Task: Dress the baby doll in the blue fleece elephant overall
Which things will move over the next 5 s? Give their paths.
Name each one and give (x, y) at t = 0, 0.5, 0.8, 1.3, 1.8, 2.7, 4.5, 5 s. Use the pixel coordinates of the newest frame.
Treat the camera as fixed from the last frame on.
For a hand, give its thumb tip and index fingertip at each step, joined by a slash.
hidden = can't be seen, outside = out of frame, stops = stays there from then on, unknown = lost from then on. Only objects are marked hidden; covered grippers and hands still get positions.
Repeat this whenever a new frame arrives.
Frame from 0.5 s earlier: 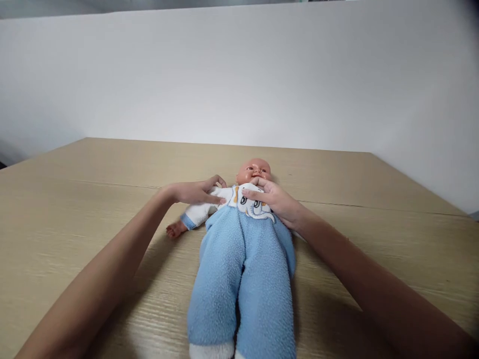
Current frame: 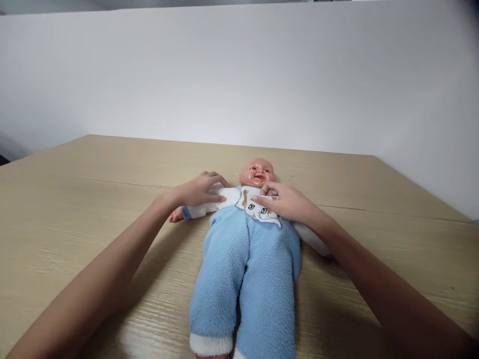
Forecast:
blue fleece elephant overall: (249, 254) (248, 256) (247, 255) (246, 257) (248, 258) (249, 269) (241, 264) (242, 264)
left hand: (227, 199)/(230, 190) (220, 211)/(217, 220) (215, 203)/(209, 213) (221, 209)/(219, 216) (224, 207)/(218, 216) (300, 211)/(294, 210) (277, 195)/(277, 192) (274, 190)/(273, 186)
right hand: (252, 198)/(261, 200) (250, 198)/(260, 199) (250, 197)/(259, 200) (251, 198)/(260, 200) (314, 247)/(313, 220) (318, 200)/(318, 192) (284, 196)/(282, 203) unknown

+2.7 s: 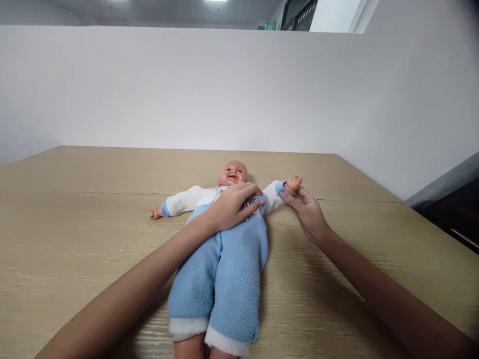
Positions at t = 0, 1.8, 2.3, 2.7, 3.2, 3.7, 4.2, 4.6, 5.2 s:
left hand: (264, 203)/(260, 203) (248, 192)/(248, 190) (246, 188)/(245, 184) (246, 193)/(246, 188) (248, 196)/(247, 192) (251, 193)/(244, 187) (271, 219)/(258, 216) (264, 217)/(262, 214) (271, 216)/(266, 200)
right hand: (279, 193)/(282, 186) (255, 193)/(255, 199) unknown

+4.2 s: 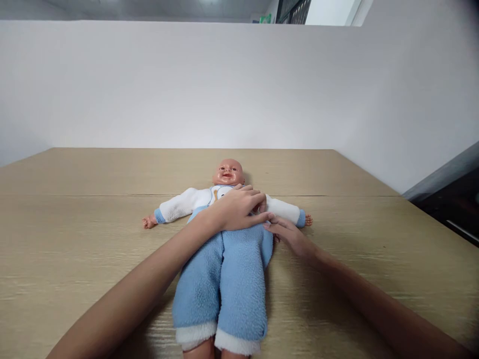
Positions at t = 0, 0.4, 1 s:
left hand: (274, 216)/(261, 214) (266, 215)/(264, 211) (273, 214)/(268, 198)
right hand: (261, 223)/(266, 229) (263, 223)/(267, 218) (289, 221)/(293, 200)

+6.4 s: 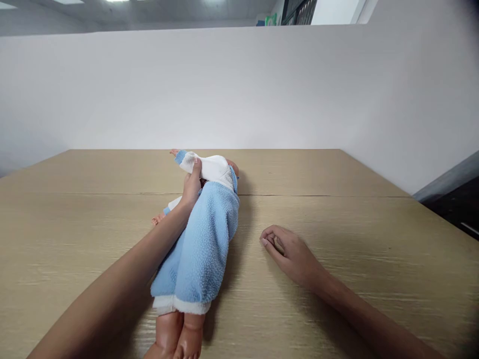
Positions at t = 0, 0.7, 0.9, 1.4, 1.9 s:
baby doll: (210, 204) (226, 212) (229, 214) (233, 214) (237, 215)
blue fleece elephant overall: (202, 239) (220, 250) (225, 250) (228, 246) (233, 245)
left hand: (198, 153)/(209, 163) (249, 168)/(245, 166) (269, 186)/(261, 177) (212, 186)/(209, 187) unknown
right hand: (265, 239)/(265, 244) (278, 220)/(271, 217) (296, 206)/(278, 207) (301, 205)/(288, 203) (264, 208)/(265, 203)

